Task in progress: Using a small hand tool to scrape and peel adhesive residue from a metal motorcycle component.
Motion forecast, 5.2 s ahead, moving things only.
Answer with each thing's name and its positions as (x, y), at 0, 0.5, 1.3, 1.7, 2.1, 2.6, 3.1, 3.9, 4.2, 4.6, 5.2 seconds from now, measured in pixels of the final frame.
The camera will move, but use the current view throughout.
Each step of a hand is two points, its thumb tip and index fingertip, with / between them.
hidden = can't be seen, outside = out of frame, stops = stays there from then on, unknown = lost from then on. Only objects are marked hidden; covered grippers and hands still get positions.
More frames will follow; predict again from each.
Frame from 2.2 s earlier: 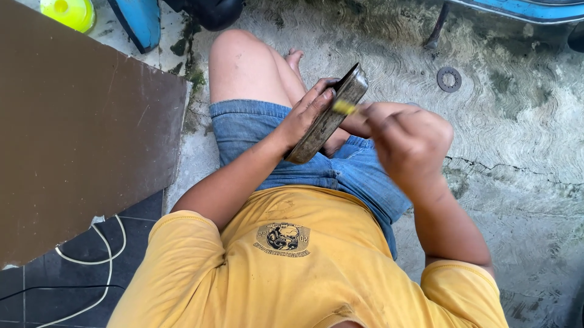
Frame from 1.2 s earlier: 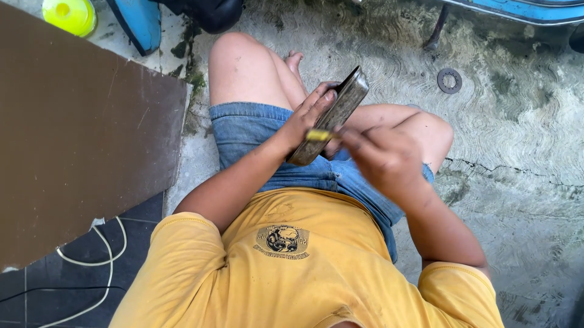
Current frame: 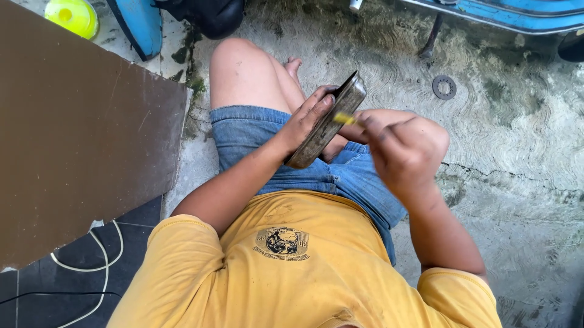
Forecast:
small yellow brush: (357, 123) (341, 138) (352, 116) (364, 106) (360, 111) (341, 136) (382, 106) (339, 135) (342, 131) (327, 146) (363, 116)
left hand: (331, 99)/(341, 89) (331, 100)/(337, 87) (333, 100)/(341, 89) (335, 99)/(342, 90) (335, 104)/(344, 91) (334, 106)/(343, 93) (333, 108)/(341, 92) (335, 106)/(341, 92) (334, 102)/(341, 91) (338, 131)/(338, 100) (332, 99)/(340, 90)
right hand: (366, 120)/(357, 111) (355, 142)/(348, 133) (368, 122)/(361, 110) (377, 115)/(369, 101) (368, 114)/(364, 107) (356, 139)/(348, 129) (390, 115)/(387, 100) (355, 140)/(347, 129) (356, 137)/(348, 125) (345, 152)/(332, 141) (371, 121)/(367, 109)

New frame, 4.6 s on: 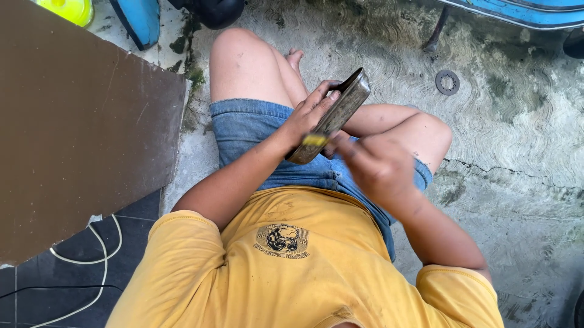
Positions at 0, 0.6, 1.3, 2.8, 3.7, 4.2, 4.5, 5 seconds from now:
dirty metal motorcycle cover: (331, 118) (329, 118) (332, 115) (327, 111) (322, 105) (317, 95) stops
small yellow brush: (329, 141) (367, 110) (370, 104) (338, 139) (362, 111) (332, 144) (329, 145) (356, 108)
left hand: (340, 125)/(340, 92) (334, 92)/(343, 82) (335, 91)/(346, 73) (309, 94)/(352, 70) (318, 102)/(346, 76) (321, 103)/(327, 69) (325, 102)/(330, 68) (320, 93)/(329, 74)
right hand: (348, 147)/(334, 136) (375, 116)/(371, 103) (377, 107)/(374, 97) (352, 141)/(343, 129) (369, 118)/(365, 105) (340, 150)/(336, 139) (338, 149)/(332, 136) (359, 112)/(358, 101)

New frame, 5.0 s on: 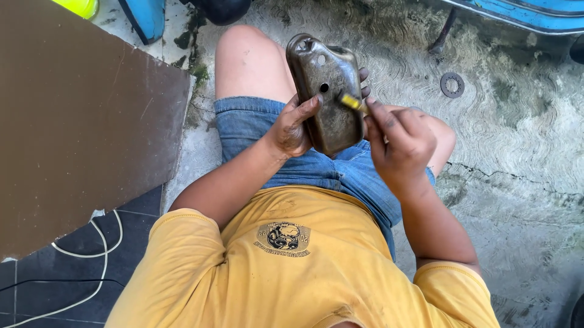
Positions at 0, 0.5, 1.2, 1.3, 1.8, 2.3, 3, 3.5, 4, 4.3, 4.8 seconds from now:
dirty metal motorcycle cover: (328, 95) (328, 99) (316, 87) (318, 91) (335, 108) (325, 96) (337, 110) (311, 96) (324, 107) (311, 95) (335, 126)
small yellow brush: (363, 108) (361, 127) (367, 129) (365, 130) (375, 116) (375, 111) (391, 119) (365, 142) (373, 121) (368, 127) (381, 116)
left hand: (328, 92)/(338, 73) (330, 113)/(332, 83) (318, 101)/(328, 60) (318, 105)/(330, 64) (327, 130)/(330, 95) (319, 118)/(320, 82) (330, 135)/(335, 96) (305, 126)/(308, 80) (320, 135)/(323, 89) (309, 128)/(311, 82) (331, 157)/(337, 113)
right hand: (366, 113)/(365, 101) (367, 130)/(367, 121) (364, 134)/(362, 119) (367, 137)/(365, 123) (372, 118)/(371, 107) (375, 119)/(376, 108) (390, 123)/(391, 106) (364, 146)/(363, 133) (374, 127)/(372, 113) (368, 133)/(366, 118) (380, 121)/(378, 107)

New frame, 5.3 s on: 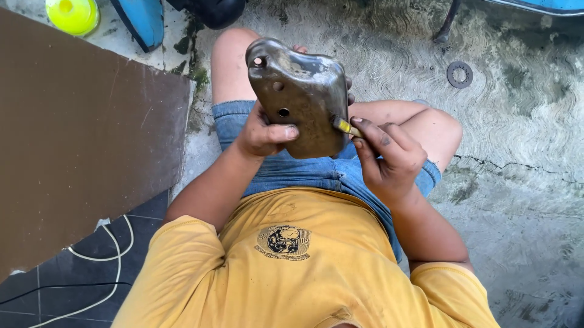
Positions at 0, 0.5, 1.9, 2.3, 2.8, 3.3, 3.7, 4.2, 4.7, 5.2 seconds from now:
dirty metal motorcycle cover: (301, 100) (320, 121) (307, 100) (307, 94) (311, 73) (312, 78) (315, 81) (317, 80) (322, 89) (314, 80)
small yellow brush: (355, 132) (366, 112) (356, 115) (358, 98) (333, 126) (335, 128) (352, 110) (339, 125) (329, 124) (358, 120)
left hand: (304, 134)/(300, 88) (313, 146)/(315, 106) (297, 133)/(306, 79) (296, 124)/(309, 80) (290, 85)/(317, 40) (279, 99)/(319, 44) (278, 104)/(328, 47) (281, 102)/(324, 46) (293, 107)/(310, 42) (275, 95)/(326, 45)
right hand: (354, 134)/(352, 122) (363, 117)/(362, 101) (361, 123)/(358, 110) (358, 105)/(358, 90) (340, 132)/(341, 115) (340, 133)/(341, 117) (363, 120)/(361, 102) (352, 134)/(346, 115) (341, 128)/(336, 112) (371, 133)/(365, 120)

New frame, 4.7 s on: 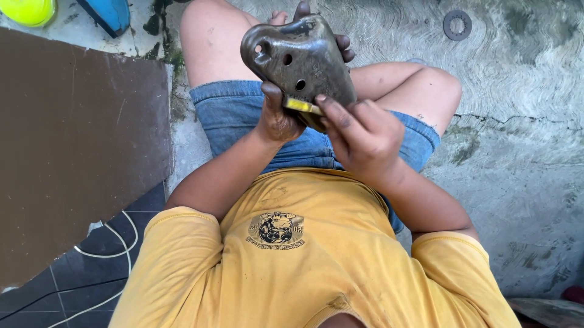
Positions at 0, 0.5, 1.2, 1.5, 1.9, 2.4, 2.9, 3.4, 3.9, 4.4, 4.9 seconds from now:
dirty metal motorcycle cover: (303, 69) (293, 59) (292, 52) (292, 54) (296, 56) (291, 52) (296, 59) (287, 56) (292, 55) (283, 58) (287, 57)
small yellow brush: (315, 109) (347, 100) (346, 103) (352, 90) (345, 97) (348, 101) (359, 87) (363, 95) (363, 100) (360, 114) (365, 92)
left hand: (271, 96)/(283, 12) (248, 82)/(302, 15) (239, 72)/(299, 7) (242, 78)/(298, 8) (246, 77)/(302, 12) (244, 66)/(297, 14) (258, 77)/(300, 17) (271, 79)/(305, 16) (233, 46)/(288, 11) (230, 66)/(281, 15) (230, 59)/(282, 14)
right hand: (328, 112)/(321, 95) (363, 113)/(355, 99) (361, 109)/(357, 101) (365, 98)/(361, 80) (362, 109)/(356, 94) (361, 110)/(364, 109) (373, 93)/(375, 90) (373, 104)/(380, 100) (370, 103)/(376, 100) (368, 121)/(372, 118) (368, 110)/(374, 95)

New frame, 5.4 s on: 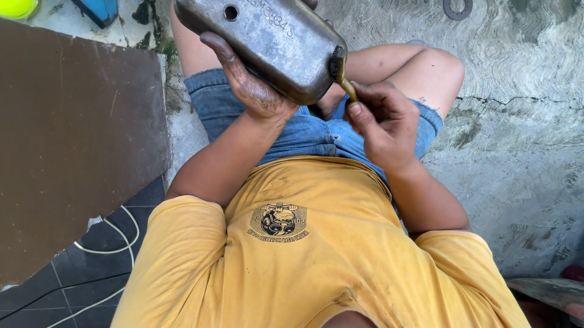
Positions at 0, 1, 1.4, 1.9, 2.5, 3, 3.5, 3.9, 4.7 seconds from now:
dirty metal motorcycle cover: (271, 38) (282, 31) (297, 30) (293, 30) (295, 37) (288, 35) (318, 44) (329, 39) (331, 61)
small yellow brush: (346, 85) (357, 75) (368, 74) (377, 59) (381, 68) (369, 82) (375, 85) (342, 83) (359, 73)
left hand: (206, 48)/outside (209, 32)/outside (220, 27)/outside (219, 26)/outside (224, 18)/outside (219, 21)/outside (309, 62)/(345, 1) (312, 18)/(338, 18) (331, 56)/(336, 31)
right hand: (354, 109)/(355, 93) (362, 84)/(365, 77) (367, 83)/(376, 80) (375, 72)/(384, 62) (381, 78)/(389, 72) (373, 87)/(381, 80) (382, 95)/(388, 92) (349, 94)/(352, 86) (371, 83)/(373, 76)

